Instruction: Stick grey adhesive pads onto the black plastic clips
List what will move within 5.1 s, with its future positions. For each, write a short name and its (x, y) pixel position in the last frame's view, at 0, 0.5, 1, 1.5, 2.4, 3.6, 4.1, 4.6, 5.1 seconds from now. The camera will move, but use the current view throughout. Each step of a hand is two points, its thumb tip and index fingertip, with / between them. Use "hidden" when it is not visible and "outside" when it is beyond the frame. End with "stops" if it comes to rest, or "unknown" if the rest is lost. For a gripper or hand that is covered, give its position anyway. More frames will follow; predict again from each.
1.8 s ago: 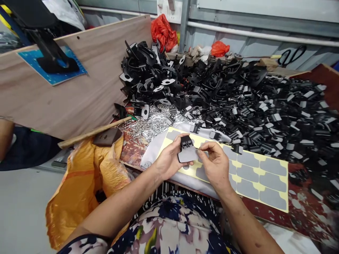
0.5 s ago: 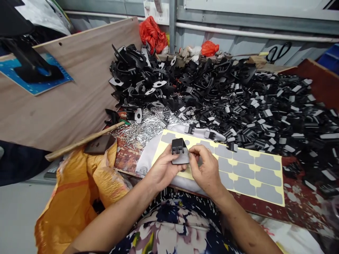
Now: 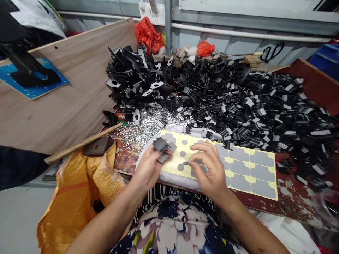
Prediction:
yellow sheet of grey pads: (220, 164) (220, 164) (220, 164) (220, 164) (220, 164) (220, 164) (220, 164) (189, 152) (168, 139)
black plastic clip: (163, 150) (156, 142) hidden hidden hidden hidden hidden hidden hidden
black plastic clip: hidden hidden hidden (160, 128) (155, 142) (170, 141) (110, 34) hidden hidden
black plastic clip: hidden hidden hidden hidden hidden hidden hidden (196, 95) (187, 144)
grey adhesive pad: (165, 155) (153, 150) hidden hidden hidden hidden hidden hidden hidden
grey adhesive pad: hidden hidden (201, 170) (201, 170) (172, 145) (171, 152) (118, 23) hidden hidden
small round grey cutout: (186, 163) (183, 154) hidden hidden hidden hidden hidden hidden hidden
left hand: (166, 148)/(165, 142) (160, 137)/(159, 132) (186, 141)/(185, 142) (163, 126)/(157, 118) (156, 139)/(157, 129) (174, 146)/(170, 131) (128, 78)/(105, 49) (184, 160)/(190, 147) (183, 148)/(188, 128)
right hand: (189, 160)/(187, 163) (184, 160)/(180, 147) (197, 108)/(192, 111) (175, 138)/(173, 136) (180, 138)/(184, 133) (180, 145)/(178, 143) (196, 120)/(195, 122) (196, 98)/(195, 88) (190, 138)/(181, 129)

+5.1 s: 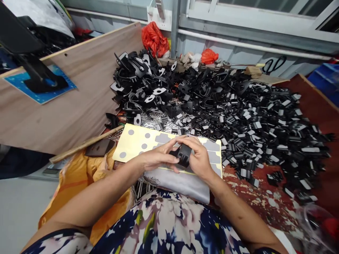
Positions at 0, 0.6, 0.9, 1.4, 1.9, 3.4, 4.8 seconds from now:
black plastic clip: (183, 155) (166, 141) (165, 143) (173, 149) (174, 149) hidden hidden
grey adhesive pad: (195, 179) (195, 179) (174, 157) (175, 156) (176, 155) hidden hidden
left hand: (179, 159)/(186, 138) (171, 141)/(170, 131) (169, 140)/(170, 134) (170, 139)/(178, 138) (169, 138)/(177, 138) (141, 92)/(141, 85) (157, 134)/(153, 125)
right hand: (187, 148)/(178, 140) (165, 176)/(160, 176) (181, 157)/(182, 153) (183, 153)/(184, 149) (183, 152)/(185, 149) (179, 112)/(168, 110) (169, 166)/(167, 164)

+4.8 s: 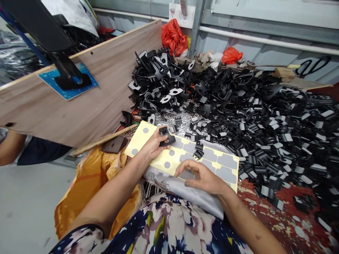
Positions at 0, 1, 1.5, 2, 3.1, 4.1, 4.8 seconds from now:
black plastic clip: (166, 137) (182, 151) (180, 151) (183, 162) hidden hidden hidden
grey adhesive pad: (185, 174) (183, 157) (182, 161) (181, 170) hidden hidden hidden
grey adhesive pad: (207, 178) (207, 178) (207, 178) (207, 178) (207, 178) (193, 164) (192, 166)
left hand: (171, 137)/(167, 127) (179, 141)/(184, 139) (187, 152)/(180, 142) (184, 165)/(191, 147) (197, 155)/(196, 144) (192, 148)/(199, 147) (197, 162)/(193, 149)
right hand: (183, 175)/(181, 172) (193, 153)/(194, 153) (189, 157)/(192, 146) (196, 150)/(191, 143) (197, 184)/(191, 185) (203, 163)/(204, 161) (199, 166)/(207, 158)

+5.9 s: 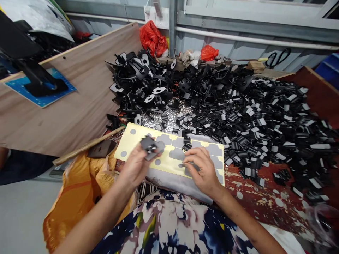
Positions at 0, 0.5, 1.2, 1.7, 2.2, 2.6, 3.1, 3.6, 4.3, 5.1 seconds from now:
black plastic clip: hidden hidden (171, 108) (179, 142) (172, 149) (167, 141) (170, 145) (178, 150) (177, 152) (159, 106)
grey adhesive pad: hidden hidden (193, 171) (193, 171) (193, 171) (193, 171) (185, 157) (179, 157) (177, 157) (160, 108)
right hand: (184, 163)/(181, 166) (178, 165)/(179, 163) (172, 110)/(173, 108) (187, 133)/(185, 142) (182, 160)/(171, 155) (189, 164)/(182, 161) (193, 157)/(194, 151) (187, 154)/(188, 149) (186, 154)/(186, 151) (206, 122)/(201, 122)

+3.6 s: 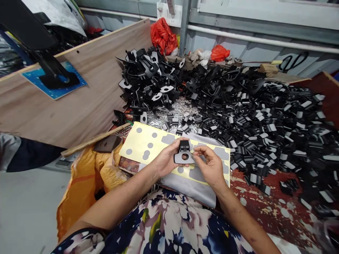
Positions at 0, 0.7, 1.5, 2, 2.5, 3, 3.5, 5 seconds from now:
black plastic clip: (184, 151) (183, 152) (169, 105) hidden hidden hidden hidden hidden
black plastic clip: hidden hidden hidden hidden (157, 135) (162, 139) (173, 144) (175, 148)
grey adhesive pad: (184, 157) (182, 158) (171, 107) hidden hidden hidden hidden hidden
grey adhesive pad: hidden hidden (170, 140) (170, 140) (170, 140) (175, 148) (174, 151) (174, 157)
left hand: (181, 140)/(187, 141) (181, 142)/(186, 141) (169, 109)/(168, 98) (186, 136)/(183, 125) (160, 133)/(155, 125) (164, 133)/(163, 127) (170, 133)/(177, 133) (179, 149)/(179, 145)
right hand: (193, 155)/(194, 150) (192, 155)/(192, 152) (214, 124)/(208, 123) (208, 118)/(204, 120) (180, 146)/(173, 142) (184, 148)/(184, 140) (183, 148)/(183, 142) (182, 158)/(182, 158)

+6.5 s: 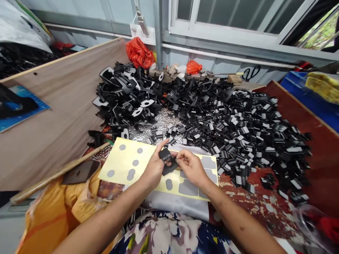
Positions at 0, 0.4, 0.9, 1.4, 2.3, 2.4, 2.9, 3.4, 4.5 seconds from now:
yellow sheet of grey pads: (160, 169) (160, 169) (160, 169) (160, 169) (160, 169) (160, 169) (160, 169) (125, 165) (131, 166)
black plastic clip: (168, 160) (156, 154) (166, 162) (167, 162) (165, 164) (168, 170) (114, 56) hidden hidden
black plastic clip: hidden hidden hidden hidden hidden hidden (179, 113) (193, 135) (162, 162)
grey adhesive pad: hidden (171, 158) (172, 167) (168, 169) (168, 174) (168, 180) hidden hidden hidden
grey adhesive pad: hidden hidden hidden hidden hidden hidden (190, 187) (163, 178) (175, 175)
left hand: (174, 154)/(166, 139) (161, 155)/(156, 147) (163, 151)/(168, 148) (162, 152)/(169, 149) (171, 167)/(166, 155) (172, 175)/(172, 159) (181, 163)/(186, 153) (165, 165)/(165, 150) (164, 155)/(166, 148)
right hand: (180, 157)/(180, 157) (182, 167)/(179, 167) (180, 163)/(182, 159) (178, 163)/(179, 161) (172, 170)/(173, 156) (177, 171)/(171, 163) (178, 118)/(180, 110) (197, 134)/(197, 130) (183, 170)/(184, 165)

